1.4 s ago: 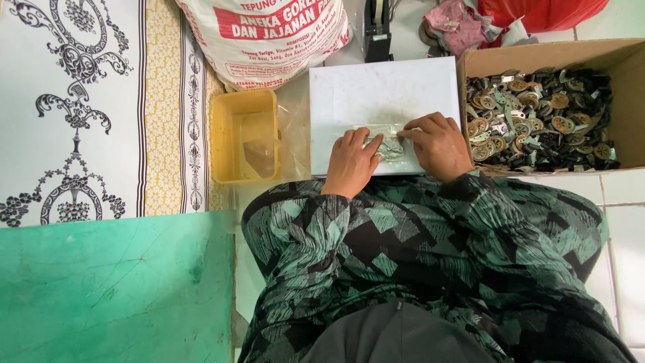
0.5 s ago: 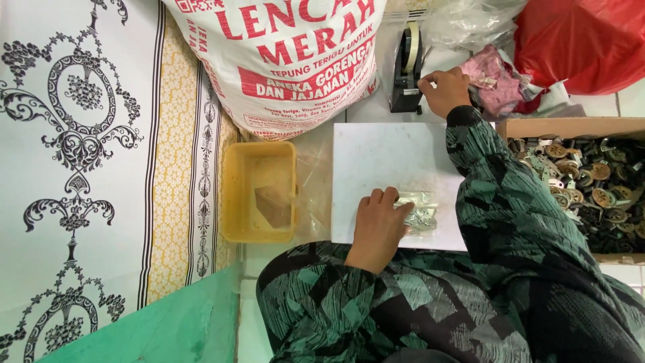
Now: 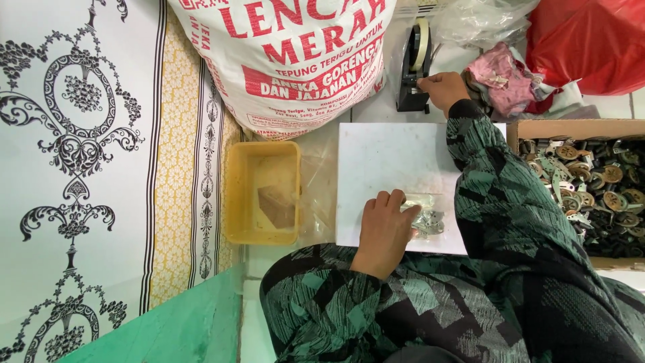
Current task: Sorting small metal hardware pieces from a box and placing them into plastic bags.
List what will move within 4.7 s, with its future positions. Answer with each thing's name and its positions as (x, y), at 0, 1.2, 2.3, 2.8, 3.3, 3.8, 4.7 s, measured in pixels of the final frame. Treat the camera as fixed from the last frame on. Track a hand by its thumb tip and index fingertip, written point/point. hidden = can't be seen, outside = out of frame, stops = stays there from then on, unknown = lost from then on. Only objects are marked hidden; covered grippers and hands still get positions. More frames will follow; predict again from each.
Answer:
small clear bag of metal pieces: (422, 216) (421, 216) (424, 218) (419, 223) (419, 227) (421, 227) (427, 233)
strip of clear tape: hidden (418, 90) (420, 89) (422, 219) hidden hidden hidden
left hand: (410, 230)/(415, 210) (412, 228)/(418, 210) (413, 233)/(419, 213) (414, 235)/(413, 214) (414, 237)/(413, 220) (416, 237)/(414, 220) (417, 240)/(429, 225)
right hand: (421, 82)/(423, 89) (422, 96)/(430, 99) (434, 92)/(433, 94) (433, 218)/(436, 217) (426, 219)/(429, 219) (425, 220)/(442, 205) (447, 215)/(451, 197)

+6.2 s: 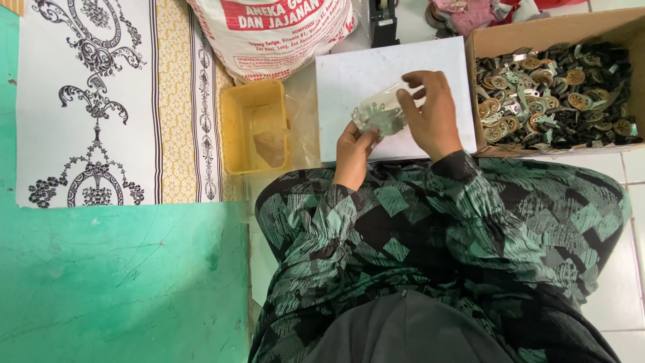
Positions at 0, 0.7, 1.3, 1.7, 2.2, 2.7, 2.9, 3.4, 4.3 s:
small clear bag of metal pieces: (381, 114) (276, 98) (277, 122) (273, 121) (258, 132) (257, 122) (265, 119) stops
empty clear plastic bag: hidden hidden hidden hidden hidden (285, 132) (285, 132) (275, 107) (414, 143)
left hand: (375, 130)/(369, 114) (259, 102)/(249, 101) (251, 127)/(241, 128) (245, 115)/(238, 107) (232, 144)/(227, 128) (231, 128)/(224, 119) (257, 119)/(253, 111) (245, 111)/(232, 97) (405, 106)/(410, 97)
right hand: (401, 91)/(407, 79) (394, 122)/(404, 103) (393, 125)/(399, 103) (314, 116)/(308, 100) (257, 133)/(253, 132) (247, 87)/(242, 90) (302, 105)/(293, 96) (286, 72)/(284, 71) (411, 125)/(406, 97)

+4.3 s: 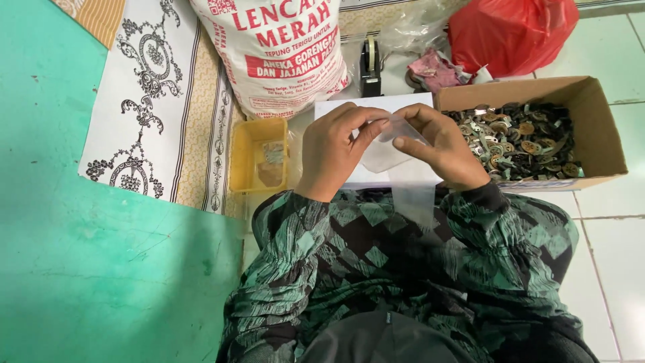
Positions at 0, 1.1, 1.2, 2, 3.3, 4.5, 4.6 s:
empty clear plastic bag: (395, 149) (367, 155) (363, 157) (315, 148) (310, 133) stops
pile of metal hardware pieces: (512, 141) (512, 141) (512, 141) (512, 141) (512, 141) (497, 153) (493, 159)
left hand: (387, 118)/(390, 112) (354, 154)/(317, 96) (369, 177)/(344, 105) (299, 135)/(306, 134) (328, 140)/(330, 124) (468, 133)/(485, 112) (472, 130)/(483, 108)
right hand: (395, 140)/(391, 120) (394, 134)/(391, 130) (376, 136)/(375, 133) (330, 203)/(323, 184) (385, 178)/(381, 173) (514, 147)/(545, 132) (530, 148)/(566, 137)

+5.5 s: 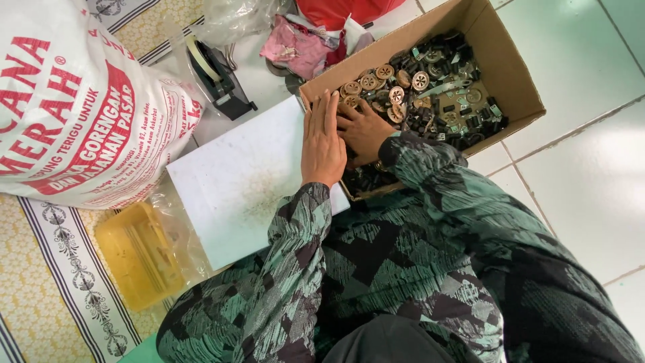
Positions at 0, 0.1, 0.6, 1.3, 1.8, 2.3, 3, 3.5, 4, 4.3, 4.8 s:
pile of metal hardware pieces: (421, 106) (422, 106) (403, 109) (411, 114) (415, 108) (411, 110) (417, 108) (414, 111) (417, 110) (417, 108) (412, 113)
right hand: (348, 161)/(329, 128) (350, 162)/(328, 129) (422, 121)/(427, 113) (400, 153)/(382, 118) (396, 155)/(367, 134) (449, 128)/(448, 79) (378, 165)/(354, 137) (409, 139)/(396, 118) (402, 124)/(393, 120) (394, 117)/(371, 88) (419, 102)/(426, 107)

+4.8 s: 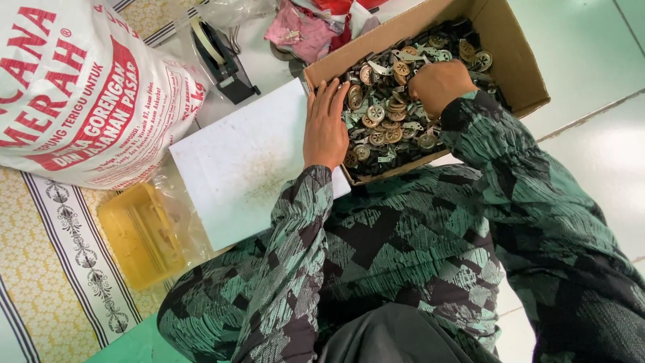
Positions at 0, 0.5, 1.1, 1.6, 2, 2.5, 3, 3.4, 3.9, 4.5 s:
round bronze metal disc: hidden hidden (425, 78) (424, 79) (421, 77) (422, 73) (415, 89) (392, 108) (261, 213) (250, 185)
round bronze metal disc: hidden hidden (427, 80) (426, 81) (423, 79) (424, 75) (417, 90) (395, 109) (256, 222) (274, 192)
left hand: (335, 116)/(346, 80) (337, 117)/(346, 81) (335, 122)/(343, 83) (333, 122)/(343, 82) (332, 123)/(342, 81) (331, 121)/(340, 81) (342, 108)/(338, 77) (305, 152)/(298, 122) (250, 198)/(279, 195) (243, 193)/(244, 179)
right hand: (422, 89)/(429, 95) (405, 101)/(403, 96) (429, 77)/(429, 72) (432, 75)/(429, 66) (428, 73)/(427, 66) (430, 69)/(424, 66) (421, 86)/(418, 78) (401, 109)/(400, 101) (264, 222)/(258, 219) (277, 189)/(275, 181)

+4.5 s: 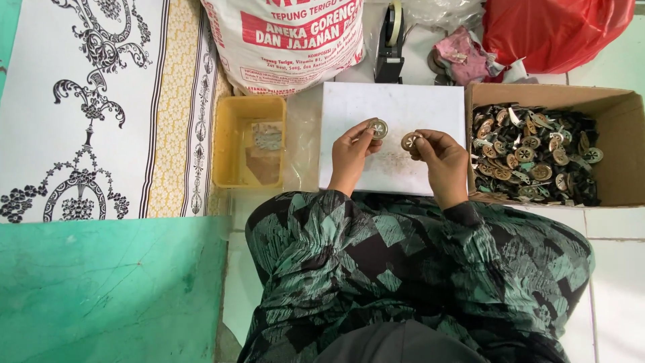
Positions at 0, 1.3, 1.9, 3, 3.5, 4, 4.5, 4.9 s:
round bronze metal disc: (378, 129) (394, 133) (362, 121) (361, 122) (362, 123) (364, 116) stops
round bronze metal disc: (411, 142) (392, 146) (364, 133) (361, 133) (362, 132) (365, 126) stops
pile of metal hardware pieces: (532, 154) (532, 154) (532, 154) (532, 154) (532, 154) (532, 154) (525, 143) (516, 150)
left hand: (371, 131)/(372, 122) (389, 141)/(386, 123) (352, 127)/(347, 106) (361, 141)/(353, 122) (361, 139)/(354, 122) (361, 129)/(356, 111) (465, 141)/(472, 113) (485, 148)/(511, 116)
right hand: (420, 140)/(418, 134) (402, 140)/(401, 140) (369, 126)/(374, 129) (372, 125)/(367, 114) (374, 125)/(370, 114) (381, 129)/(381, 115) (528, 138)/(539, 117) (538, 157)/(579, 127)

